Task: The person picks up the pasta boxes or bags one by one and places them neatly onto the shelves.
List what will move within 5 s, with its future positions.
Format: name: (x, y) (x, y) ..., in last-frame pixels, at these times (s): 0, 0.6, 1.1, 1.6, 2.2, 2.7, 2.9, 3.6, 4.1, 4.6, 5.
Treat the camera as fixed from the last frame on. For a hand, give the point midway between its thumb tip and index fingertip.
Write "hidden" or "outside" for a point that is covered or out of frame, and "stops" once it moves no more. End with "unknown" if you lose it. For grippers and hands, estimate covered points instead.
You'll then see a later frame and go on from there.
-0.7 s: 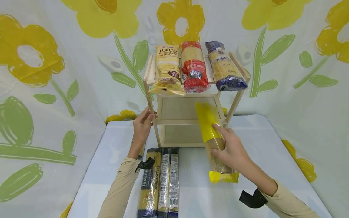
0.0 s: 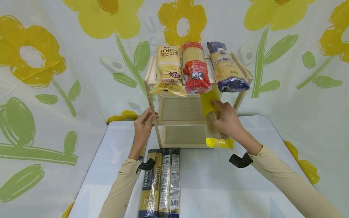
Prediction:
yellow spaghetti bag: (213, 115) (212, 108) stops
right hand: (211, 110) (209, 102) (211, 106) (210, 107) (211, 115) (213, 123) (210, 131) (190, 156) (175, 167) (166, 170) (167, 175)

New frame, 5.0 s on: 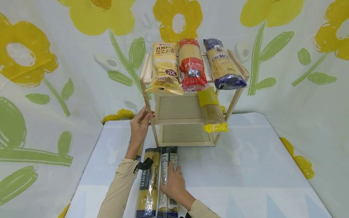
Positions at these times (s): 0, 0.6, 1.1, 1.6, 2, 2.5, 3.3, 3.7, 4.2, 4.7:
blue spaghetti bag with white label: (168, 181) (172, 181) (180, 178) (186, 176) (190, 175) (194, 171) (197, 153) (194, 131) (192, 115) (190, 108)
right hand: (165, 174) (169, 172) (177, 168) (182, 165) (185, 165) (189, 162) (191, 140) (188, 120) (187, 103) (184, 95)

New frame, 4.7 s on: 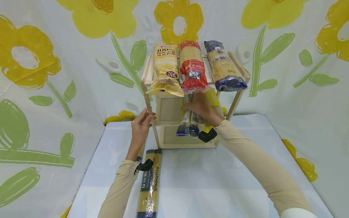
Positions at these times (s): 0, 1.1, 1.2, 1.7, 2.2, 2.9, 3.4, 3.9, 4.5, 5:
blue-ended La Sicilia spaghetti bag: (150, 183) (150, 183) (150, 183) (150, 183) (150, 183) (150, 183) (151, 182) (152, 183) (153, 181) (155, 177)
left hand: (149, 111) (150, 111) (150, 111) (149, 118) (148, 139) (152, 171) (155, 182) (152, 180) (153, 183) (156, 175)
right hand: (185, 96) (179, 105) (180, 107) (190, 106) (221, 112) (238, 95) (233, 99) stops

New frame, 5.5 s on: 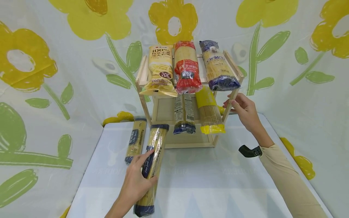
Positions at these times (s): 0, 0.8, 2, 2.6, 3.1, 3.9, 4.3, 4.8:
blue-ended La Sicilia spaghetti bag: (152, 168) (157, 136) (166, 111) stops
left hand: (154, 164) (158, 132) (165, 97) (164, 93) (165, 92) (153, 119) (136, 125) (125, 131)

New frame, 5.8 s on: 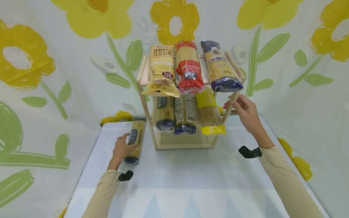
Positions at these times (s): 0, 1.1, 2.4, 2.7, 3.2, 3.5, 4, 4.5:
blue-ended La Sicilia spaghetti bag: (135, 140) (136, 139) (132, 148) (131, 157) (135, 174) (140, 182) (157, 177) (167, 157)
left hand: (131, 140) (135, 141) (129, 150) (127, 159) (131, 179) (137, 189) (155, 181) (163, 162)

